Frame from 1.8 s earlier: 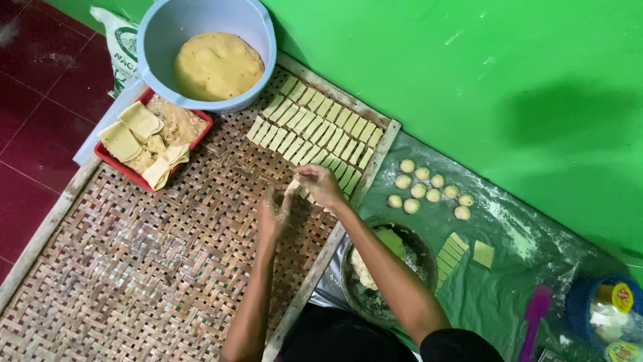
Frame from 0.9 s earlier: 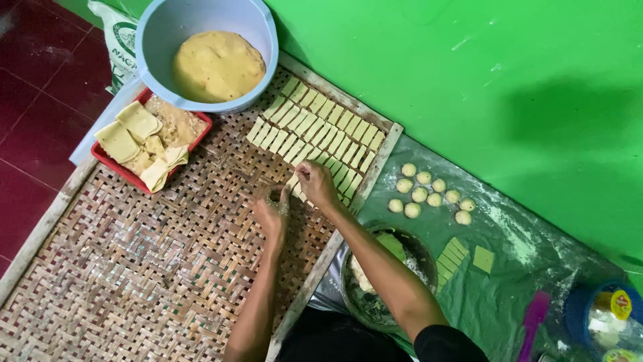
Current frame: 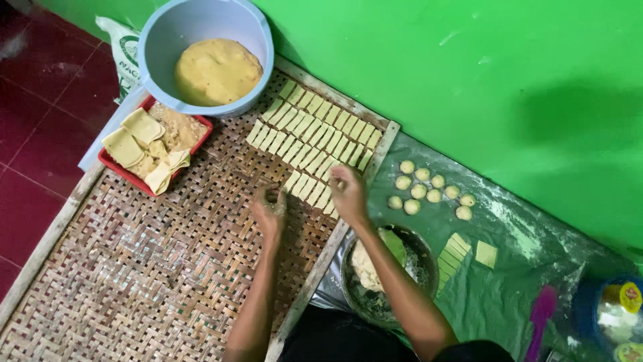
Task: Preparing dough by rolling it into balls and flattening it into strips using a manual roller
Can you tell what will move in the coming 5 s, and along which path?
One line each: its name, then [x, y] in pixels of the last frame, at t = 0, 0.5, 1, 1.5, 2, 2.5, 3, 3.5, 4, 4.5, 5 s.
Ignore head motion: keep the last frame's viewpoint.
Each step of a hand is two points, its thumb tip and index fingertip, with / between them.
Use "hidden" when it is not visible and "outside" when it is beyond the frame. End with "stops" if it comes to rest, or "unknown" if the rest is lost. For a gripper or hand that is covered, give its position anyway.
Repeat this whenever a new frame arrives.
square bunch of three dough strips: [485, 253] [485, 253] [476, 253] [473, 249] [476, 252] [488, 257] [493, 311] [391, 292] [297, 216] [268, 178] [271, 174]
left hand: [283, 190]/[277, 185] [355, 229]/[354, 236] [425, 292]/[417, 309] [442, 302]/[438, 315] [455, 306]/[447, 316] [439, 299]/[436, 309] [482, 316]/[478, 280] [396, 300]/[392, 283] [300, 219]/[293, 214] [274, 183]/[268, 179] [273, 175]/[265, 170]
right hand: [331, 178]/[331, 170] [475, 264]/[479, 258] [478, 256]/[490, 252] [479, 250]/[480, 248] [479, 250]/[479, 247] [491, 255]/[490, 253] [494, 309]/[489, 298] [399, 292]/[394, 279] [316, 198]/[312, 198] [278, 176]/[277, 171] [284, 167]/[284, 165]

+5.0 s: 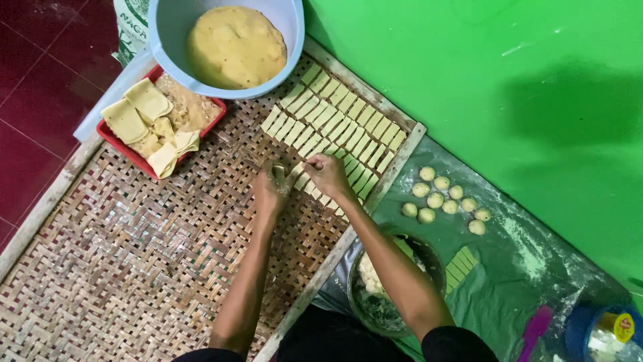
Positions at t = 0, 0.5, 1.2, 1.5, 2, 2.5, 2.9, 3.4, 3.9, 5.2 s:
square bunch of three dough strips: [292, 174] [294, 172] [298, 179] [286, 169] [284, 168] [286, 167] [288, 168] [282, 168] stops
left hand: [295, 175]/[286, 168] [295, 180]/[280, 169] [293, 183]/[295, 184] [283, 173]/[279, 175] [282, 179]/[277, 180] [285, 178]/[275, 180] [275, 178]/[264, 171] [277, 175]/[274, 168] [274, 165]/[273, 164] [418, 291]/[425, 290]
right hand: [305, 166]/[305, 164] [306, 166]/[309, 162] [304, 171]/[292, 161] [298, 161]/[295, 148] [292, 157]/[290, 149] [295, 157]/[293, 152] [303, 148]/[303, 142] [288, 163]/[287, 157] [289, 155]/[288, 153] [473, 278]/[475, 271]

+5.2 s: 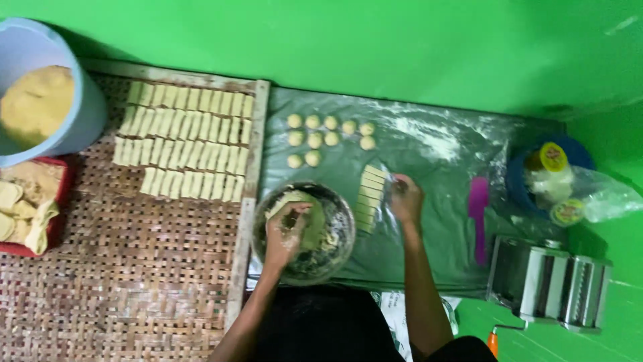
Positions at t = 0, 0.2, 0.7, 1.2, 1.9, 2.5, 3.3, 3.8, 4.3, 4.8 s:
pair of dough strips: [375, 174] [375, 174] [365, 171] [377, 166] [204, 204] [132, 161] [118, 159] [108, 158] [118, 161] [114, 160]
left hand: [304, 217]/[306, 212] [342, 227]/[349, 218] [349, 229]/[353, 223] [343, 225]/[346, 217] [187, 209]/[197, 206] [114, 174]/[118, 175] [100, 170]/[99, 172] [102, 170]/[101, 172] [111, 170]/[107, 167] [120, 169]/[111, 165]
right hand: [393, 186]/[393, 179] [379, 179]/[380, 167] [371, 178]/[374, 173] [377, 175]/[377, 169] [208, 198]/[206, 194] [150, 154]/[147, 151] [134, 148]/[130, 147] [119, 146]/[111, 141] [125, 156]/[114, 148] [105, 155]/[99, 151]

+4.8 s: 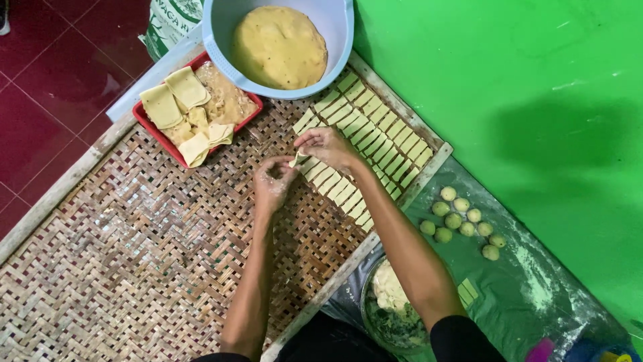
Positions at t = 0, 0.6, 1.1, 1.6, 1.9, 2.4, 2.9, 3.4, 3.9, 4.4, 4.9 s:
pair of dough strips: [467, 290] [467, 290] [467, 290] [467, 290] [467, 290] [467, 290] [467, 290] [467, 290] [467, 292] [496, 307] [399, 293]
left hand: [300, 168]/[292, 159] [281, 160]/[278, 159] [285, 162]/[282, 160] [285, 166]/[283, 166] [286, 168]/[283, 166] [286, 172]/[285, 169] [414, 280]/[417, 280] [479, 355]/[484, 352] [461, 345]/[461, 340] [454, 329]/[456, 319] [385, 284]/[383, 275]
right hand: [299, 151]/[295, 144] [303, 148]/[301, 140] [304, 148]/[301, 139] [304, 149]/[301, 139] [303, 149]/[301, 142] [373, 171]/[375, 160] [490, 306]/[491, 301] [462, 295]/[471, 289] [465, 297]/[469, 296] [490, 312]/[492, 303] [406, 299]/[402, 287]

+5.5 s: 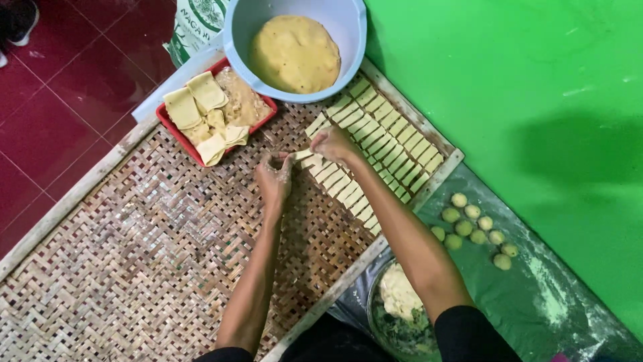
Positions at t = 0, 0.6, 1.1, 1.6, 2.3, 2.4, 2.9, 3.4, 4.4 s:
pair of dough strips: [302, 155] [289, 141] stops
left hand: [293, 156]/[287, 156] [279, 142]/[277, 142] [276, 137]/[277, 131] [279, 142]/[276, 140] [276, 144]/[272, 143] [275, 146]/[272, 143] [351, 262]/[349, 265] [409, 331]/[408, 345] outside
right hand: [312, 151]/[308, 147] [301, 132]/[297, 129] [293, 132]/[292, 125] [298, 133]/[292, 121] [315, 129]/[319, 116] [344, 148]/[346, 134] [472, 289]/[470, 284] [466, 320]/[469, 311] [457, 316]/[461, 311]

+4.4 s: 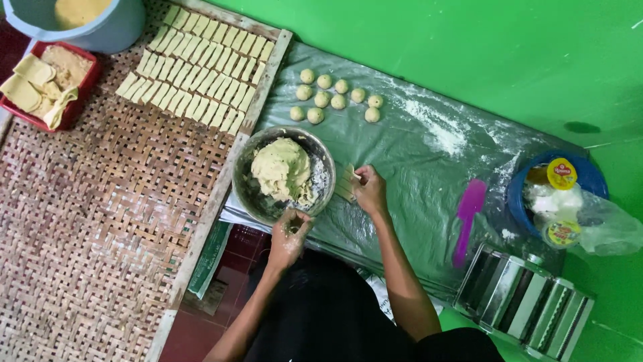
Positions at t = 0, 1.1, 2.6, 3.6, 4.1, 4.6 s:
pair of dough strips: [354, 175] [231, 157] [212, 149] [221, 150] [210, 158] [210, 158]
left hand: [309, 221]/[309, 222] [219, 167]/[221, 166] [204, 156]/[209, 157] [216, 160]/[211, 159] [211, 186]/[212, 195] [290, 221]/[287, 236]
right hand: [352, 181]/[356, 176] [241, 151]/[238, 147] [214, 147]/[210, 138] [223, 135]/[223, 127] [375, 169]/[379, 162] [341, 200]/[350, 191]

